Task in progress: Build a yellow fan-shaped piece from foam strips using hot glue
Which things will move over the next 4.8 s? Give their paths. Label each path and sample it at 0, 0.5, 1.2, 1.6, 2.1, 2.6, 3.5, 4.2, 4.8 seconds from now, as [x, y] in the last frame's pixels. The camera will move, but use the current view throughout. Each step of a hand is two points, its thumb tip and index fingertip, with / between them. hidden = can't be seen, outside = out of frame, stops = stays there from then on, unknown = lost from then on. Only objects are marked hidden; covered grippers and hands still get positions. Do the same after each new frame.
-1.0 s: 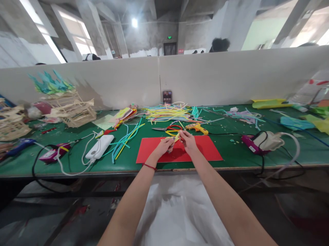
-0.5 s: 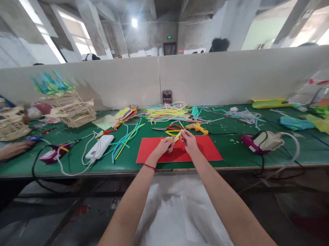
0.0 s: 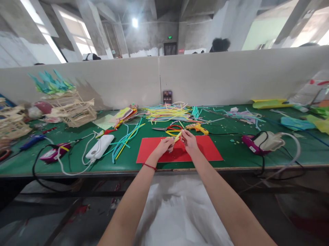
left hand: [176, 139]/[171, 145] [176, 139]/[172, 144] [174, 139]/[175, 141] [173, 139]/[173, 139] [168, 135]/[168, 135] [172, 138]/[169, 137] [175, 138]/[174, 142] stops
right hand: [181, 132]/[181, 132] [181, 132]/[180, 132] [180, 131]/[179, 131] [173, 136]/[175, 137] [177, 132]/[178, 136] [176, 133]/[177, 135] [175, 134]/[176, 136] [184, 129]/[183, 133] [182, 130]/[183, 131]

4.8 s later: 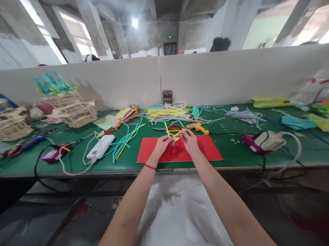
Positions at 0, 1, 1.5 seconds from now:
right hand: [182, 130]/[184, 130] [175, 133]/[175, 136] [171, 139]/[172, 140]

